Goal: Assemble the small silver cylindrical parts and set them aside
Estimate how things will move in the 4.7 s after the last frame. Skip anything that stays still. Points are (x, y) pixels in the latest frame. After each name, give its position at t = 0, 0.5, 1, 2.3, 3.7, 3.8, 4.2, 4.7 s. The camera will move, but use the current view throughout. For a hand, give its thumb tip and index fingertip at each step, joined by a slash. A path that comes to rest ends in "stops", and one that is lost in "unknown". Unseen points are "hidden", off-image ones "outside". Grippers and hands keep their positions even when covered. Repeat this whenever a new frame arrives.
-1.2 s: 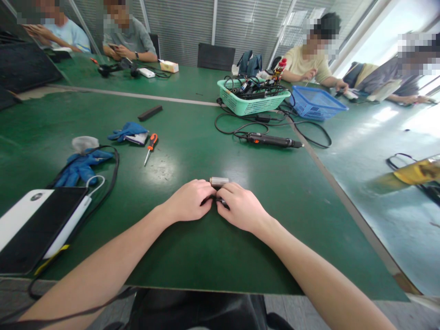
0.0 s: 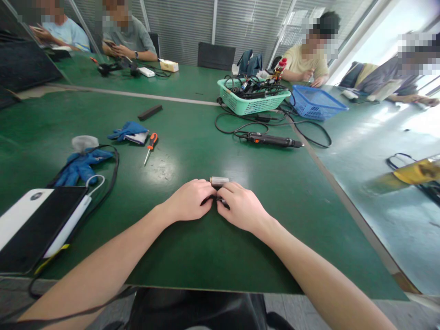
right hand: (220, 201)/(219, 201) (220, 201)/(219, 201) (220, 202)/(219, 200) (219, 201)/(219, 199) (216, 199)/(214, 200) (215, 199)/(213, 200) (213, 200)/(209, 202) (217, 202)/(213, 203)

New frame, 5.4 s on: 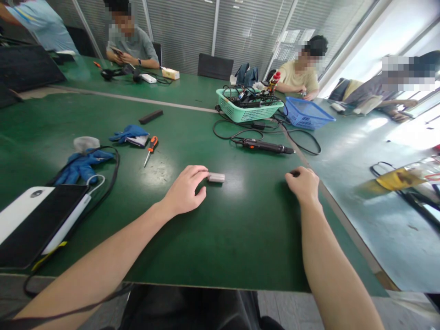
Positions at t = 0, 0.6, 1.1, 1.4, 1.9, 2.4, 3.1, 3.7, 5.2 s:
small silver cylindrical motor: (216, 178) (216, 180) (215, 185) (217, 188) (216, 192) stops
left hand: (204, 188)/(212, 177) (206, 189)/(215, 183) (205, 190)/(214, 184) (206, 190)/(210, 189) (206, 192)/(210, 192) stops
right hand: (290, 174)/(289, 174) (270, 170)/(269, 165) (216, 191)/(211, 184) (216, 194)/(210, 184) (216, 196)/(211, 192) (216, 195)/(214, 195) stops

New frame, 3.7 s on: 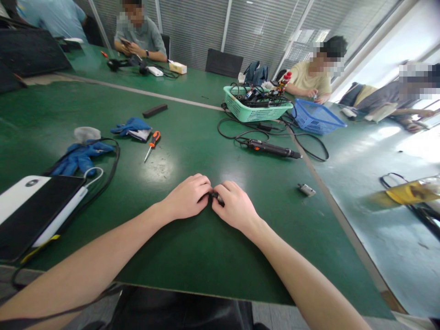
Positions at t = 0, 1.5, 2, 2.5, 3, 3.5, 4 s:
small silver cylindrical motor: (217, 196) (217, 197) (217, 196) (217, 197) (224, 196) (274, 178) (285, 176)
right hand: (216, 197)/(215, 199) (215, 196)/(214, 198) (214, 197)/(212, 197) (213, 197)/(212, 196) (221, 194)/(218, 195) (268, 179)/(266, 177) (280, 177)/(278, 176)

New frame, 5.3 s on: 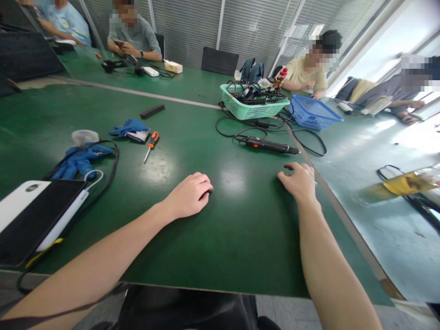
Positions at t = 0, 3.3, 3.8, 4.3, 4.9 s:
small silver cylindrical motor: (289, 169) hidden hidden hidden (229, 179)
right hand: (283, 172)/(285, 168) (222, 192)/(219, 182) (222, 192)/(219, 182) (223, 193)/(219, 181) (236, 182)/(231, 174)

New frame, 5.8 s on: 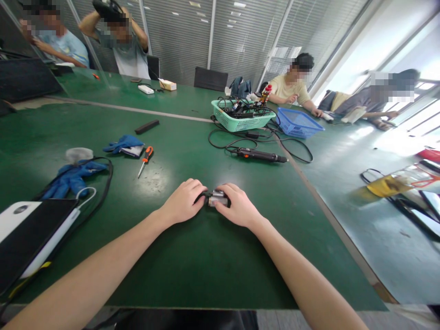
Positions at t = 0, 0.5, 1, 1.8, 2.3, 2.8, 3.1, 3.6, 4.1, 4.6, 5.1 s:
small silver cylindrical motor: (218, 201) (217, 201) (217, 200) (216, 200) (216, 201) (216, 201) (213, 201) (199, 196) (208, 185) (214, 189) (215, 188)
small silver cylindrical motor: (217, 193) (216, 193) (216, 193) (215, 193) (215, 193) (215, 192) (216, 192) (218, 191) (219, 201) (213, 205) (214, 204)
left hand: (204, 197)/(208, 194) (205, 198)/(209, 196) (204, 197)/(208, 195) (204, 198)/(209, 195) (203, 199)/(209, 194) (202, 201)/(207, 196) (210, 206)/(212, 197) (193, 200)/(193, 196) (203, 191)/(203, 186) (207, 194)/(212, 186) (201, 197)/(204, 193)
right hand: (217, 203)/(216, 192) (216, 207)/(213, 192) (215, 206)/(212, 192) (215, 206)/(212, 191) (215, 207)/(211, 190) (214, 207)/(212, 190) (218, 198)/(213, 194) (222, 196)/(216, 191) (225, 207)/(214, 199) (213, 210)/(208, 203) (213, 210)/(209, 202)

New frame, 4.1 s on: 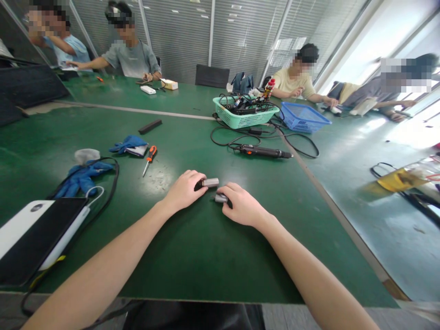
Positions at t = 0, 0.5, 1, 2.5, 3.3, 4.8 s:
left hand: (206, 188)/(206, 183) (210, 191)/(214, 183) (204, 194)/(207, 190) (208, 202)/(209, 203) (209, 204)/(213, 202) (209, 205)/(214, 203)
right hand: (228, 204)/(216, 195) (215, 207)/(211, 199) stops

